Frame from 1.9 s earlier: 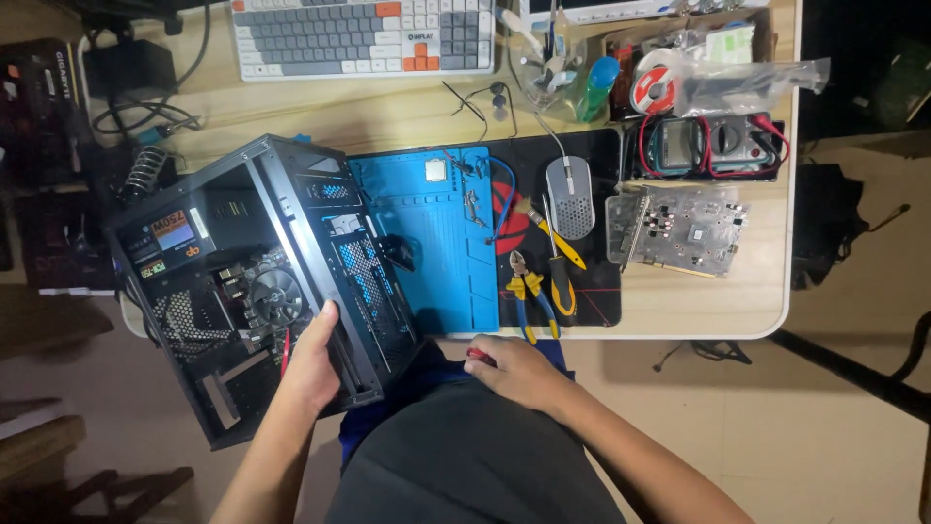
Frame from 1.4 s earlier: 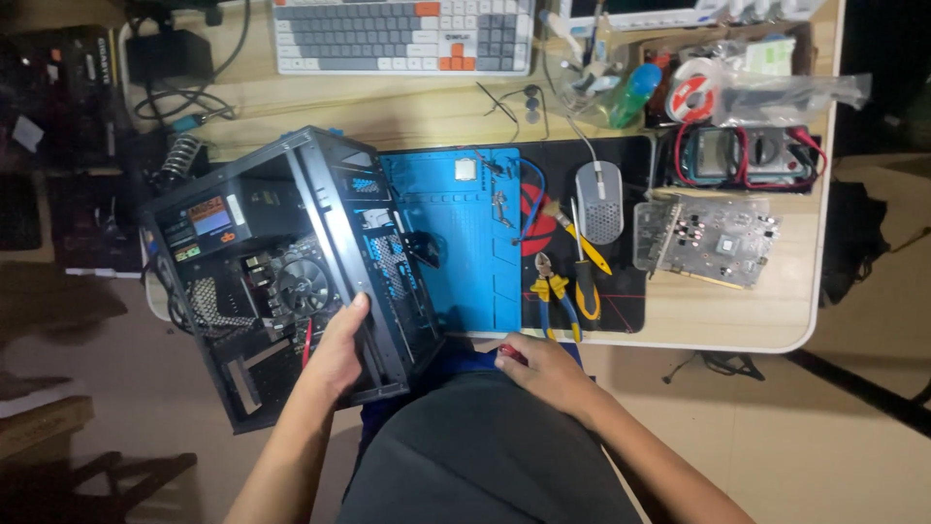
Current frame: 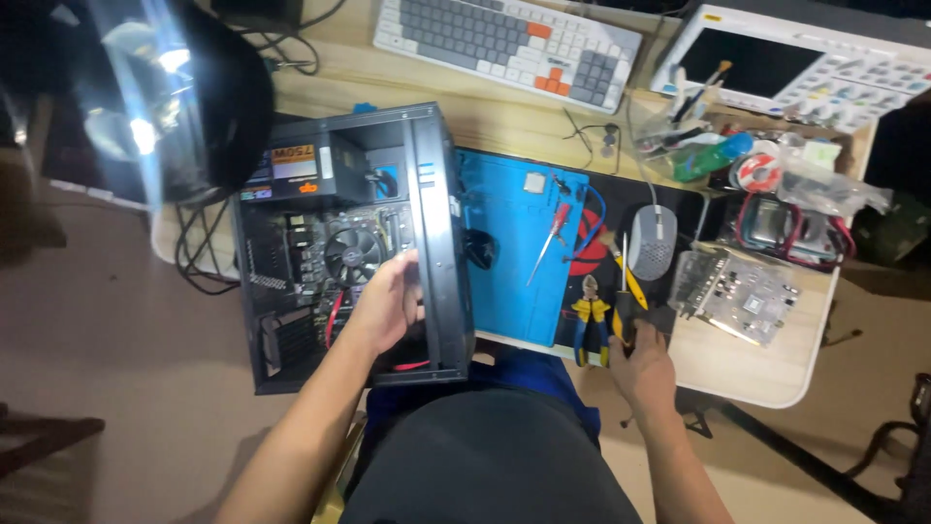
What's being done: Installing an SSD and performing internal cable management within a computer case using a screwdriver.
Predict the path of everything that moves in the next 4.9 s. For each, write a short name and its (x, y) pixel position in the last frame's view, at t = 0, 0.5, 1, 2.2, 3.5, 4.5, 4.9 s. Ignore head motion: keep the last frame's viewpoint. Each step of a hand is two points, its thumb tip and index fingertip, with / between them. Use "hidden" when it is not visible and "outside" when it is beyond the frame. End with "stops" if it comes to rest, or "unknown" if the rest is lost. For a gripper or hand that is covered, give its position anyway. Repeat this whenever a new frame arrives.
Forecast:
black computer case: (352, 247) (361, 248) (410, 243) (369, 248) (367, 245) (362, 247) (371, 243)
black and yellow screwdriver: (623, 309) (642, 358) (678, 392) (420, 296) (399, 280) (425, 274) (465, 272)
left hand: (417, 263)/(434, 247) (439, 277)/(446, 264) (442, 239)/(460, 225) (457, 274)/(456, 247) (447, 282)/(461, 267) (450, 281)/(462, 267) (429, 263)/(465, 261)
right hand: (611, 340)/(636, 323) (641, 391)/(642, 377) (713, 405)/(713, 387) (436, 320)/(453, 281) (416, 307)/(417, 275) (436, 293)/(448, 262) (480, 303)/(504, 258)

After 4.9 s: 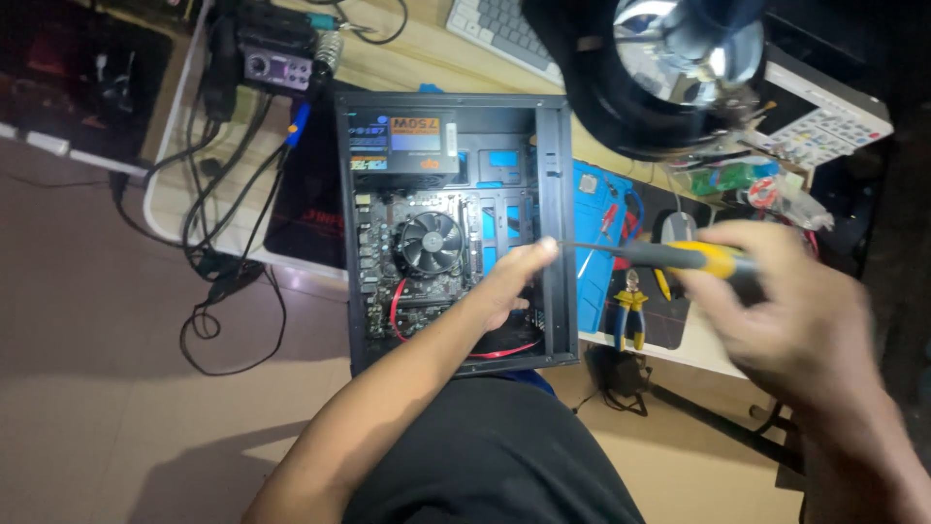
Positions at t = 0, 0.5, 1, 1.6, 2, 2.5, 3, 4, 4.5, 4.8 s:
black computer case: (455, 230) (472, 229) (461, 230) (461, 233) (467, 235) (488, 241) (497, 239) (482, 234) (485, 224) (485, 224)
black and yellow screwdriver: (662, 255) (734, 347) (710, 352) (659, 323) (655, 314) stops
left hand: (550, 250)/(545, 252) (537, 284)/(543, 281) (536, 287)/(543, 287) (373, 255)/(307, 209) (371, 281)/(346, 215) (415, 303)/(371, 217) (439, 296)/(396, 209) (385, 261)/(371, 184) (361, 282)/(334, 235) (352, 390)/(371, 364)
right hand: (696, 281)/(704, 243) (776, 354)/(783, 349) (730, 369)/(740, 361) (662, 343)/(668, 337) (646, 326)/(667, 315) (572, 330)/(602, 292) (580, 327)/(601, 292) (548, 336)/(584, 304) (552, 411)/(540, 409) (522, 451)/(516, 452)

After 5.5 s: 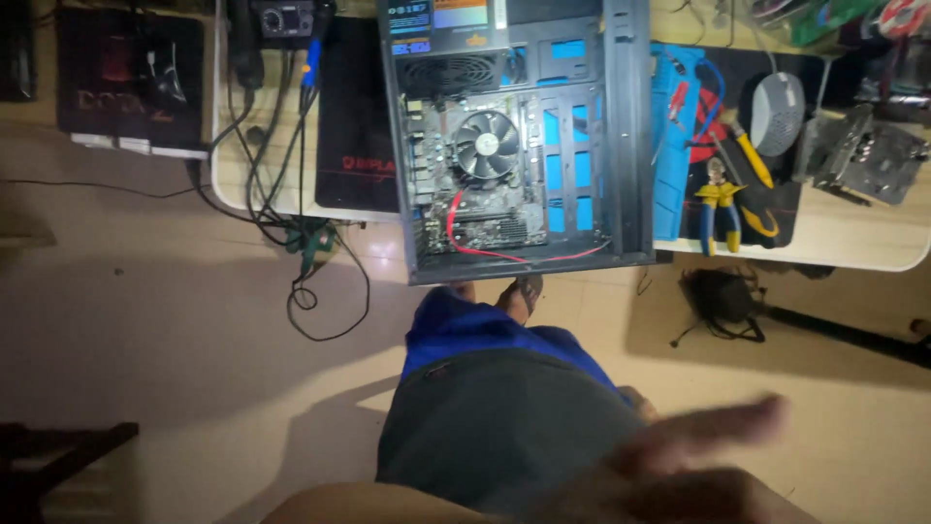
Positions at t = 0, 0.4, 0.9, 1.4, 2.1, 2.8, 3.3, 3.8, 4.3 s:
black computer case: (521, 124) (521, 124) (496, 136) (504, 161) (498, 156) (490, 148) (507, 148) (526, 164) (484, 131)
left hand: (605, 362)/(630, 275) (414, 220)/(389, 193) (412, 154)/(390, 121) (410, 184)/(392, 122) (395, 181)/(393, 149) (624, 190)/(566, 169) (525, 196)/(510, 167) (496, 205)/(488, 165) (395, 164)/(412, 136)
right hand: (602, 394)/(599, 382) (628, 357)/(620, 348) (561, 254)/(558, 265) (548, 295)/(557, 276) (659, 285)/(605, 284) (590, 247)/(575, 255) (574, 229)/(549, 209) (612, 237)/(584, 212) (574, 249)/(585, 169)

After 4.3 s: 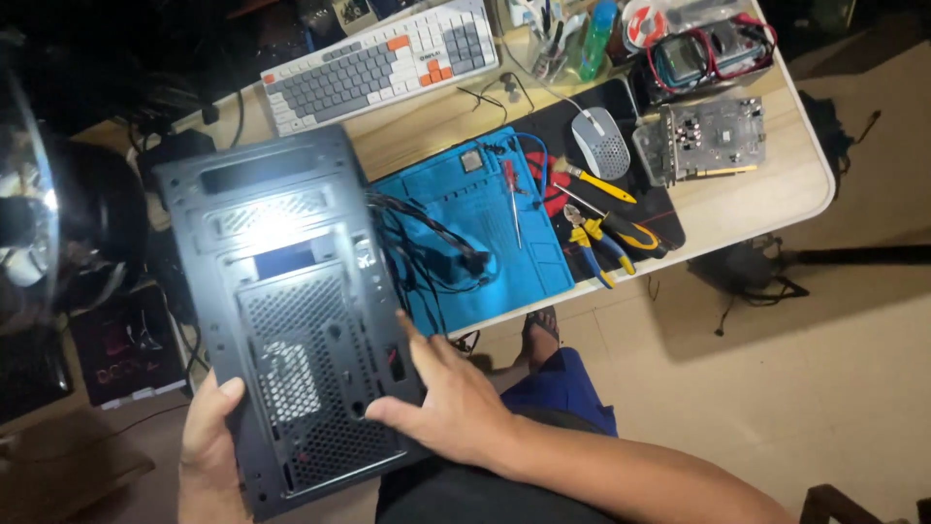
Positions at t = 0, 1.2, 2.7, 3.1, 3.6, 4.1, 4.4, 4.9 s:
black SATA power cable: (463, 338) (475, 326) (525, 317) (526, 314) (515, 325) (505, 361) (487, 381) (482, 388)
left hand: (235, 382)/(262, 339) (341, 503)/(341, 496) (479, 361)/(453, 343) (515, 372)/(522, 367) (500, 374)/(488, 368) (513, 401)/(519, 393) (490, 393)/(502, 387) (470, 406)/(490, 401)
right hand: (370, 403)/(399, 304) (459, 314)/(456, 321) (500, 292)/(492, 293) (503, 290)/(495, 286) (503, 312)/(492, 307) (493, 326)/(483, 314) (486, 385)/(469, 365) (497, 417)/(532, 407)

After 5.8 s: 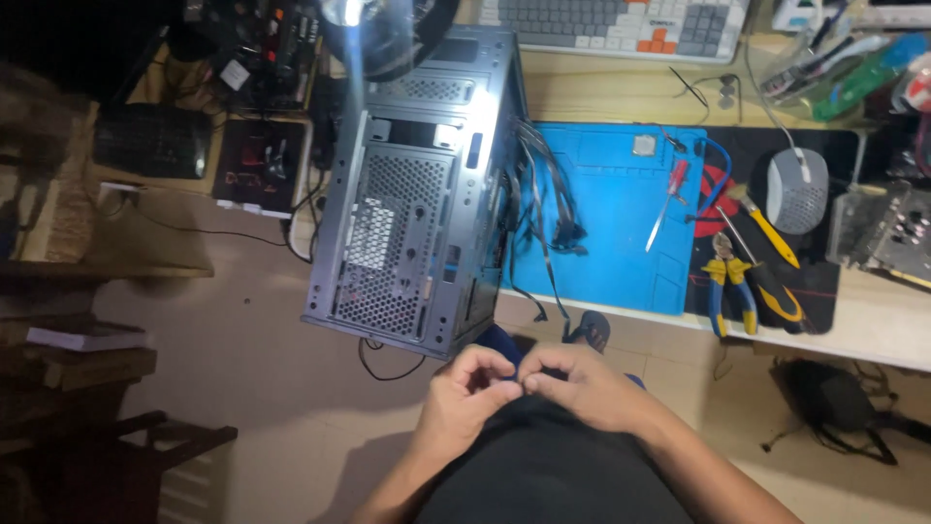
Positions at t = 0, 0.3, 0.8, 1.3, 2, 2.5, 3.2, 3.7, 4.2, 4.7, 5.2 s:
black computer case: (415, 196) (415, 196) (415, 196) (416, 183) (437, 200) (474, 208) (476, 194) (451, 183) (522, 185) (544, 206) (531, 175)
black SATA power cable: (524, 378) (515, 356) (511, 312) (500, 312) (521, 302) (508, 303) hidden hidden hidden (541, 312) (575, 263)
left hand: (513, 386)/(507, 370) (455, 394)/(461, 381) (302, 345)/(303, 329) (313, 290)/(313, 281) (360, 270)/(369, 258) (404, 273)/(422, 261) (377, 292)/(392, 288) (369, 269)/(391, 251) (458, 302)/(473, 293) (544, 319)/(557, 304) (571, 275)/(571, 268)
right hand: (525, 378)/(523, 386) (516, 352)/(512, 364) (508, 311)/(500, 322) (493, 312)/(485, 318) (485, 319)/(484, 309) (486, 330)/(471, 319) (449, 316)/(489, 280) (302, 220)/(322, 150) (458, 174)/(501, 68) (579, 160)/(637, 93) (579, 143)/(624, 69)

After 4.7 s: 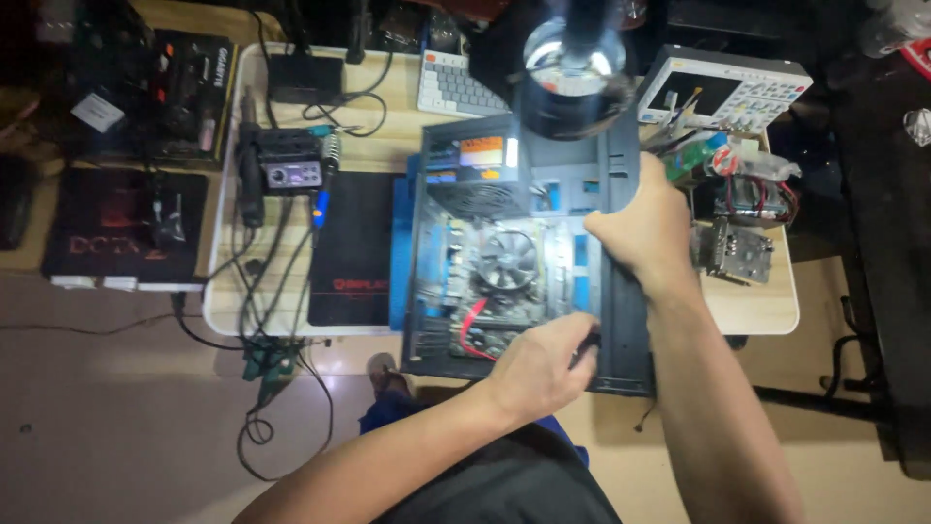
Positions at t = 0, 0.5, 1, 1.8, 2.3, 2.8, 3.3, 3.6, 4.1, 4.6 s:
black computer case: (527, 255) (491, 228) (520, 227) (520, 232) (506, 235) (504, 231) (500, 232) (501, 228) (525, 227) (534, 231)
black SATA power cable: (586, 344) (561, 300) (582, 302) (580, 304) (568, 301) (564, 299) (551, 289) (552, 293) (577, 301) (605, 311)
left hand: (594, 348)/(596, 334) (562, 311)/(557, 305) (593, 318)/(586, 303) (577, 313)/(581, 300) (565, 302)/(570, 290) (560, 300)/(565, 288) (543, 291)/(561, 295) (538, 304)/(546, 300) (581, 319)/(555, 302) (601, 306)/(607, 304)
right hand: (597, 216)/(629, 167) (564, 202)/(588, 147) (568, 202)/(576, 151) (557, 201)/(576, 149) (557, 201)/(569, 151) (558, 198)/(571, 150) (554, 198)/(554, 179) (555, 197)/(560, 153) (558, 196)/(567, 154) (561, 202)/(571, 170)

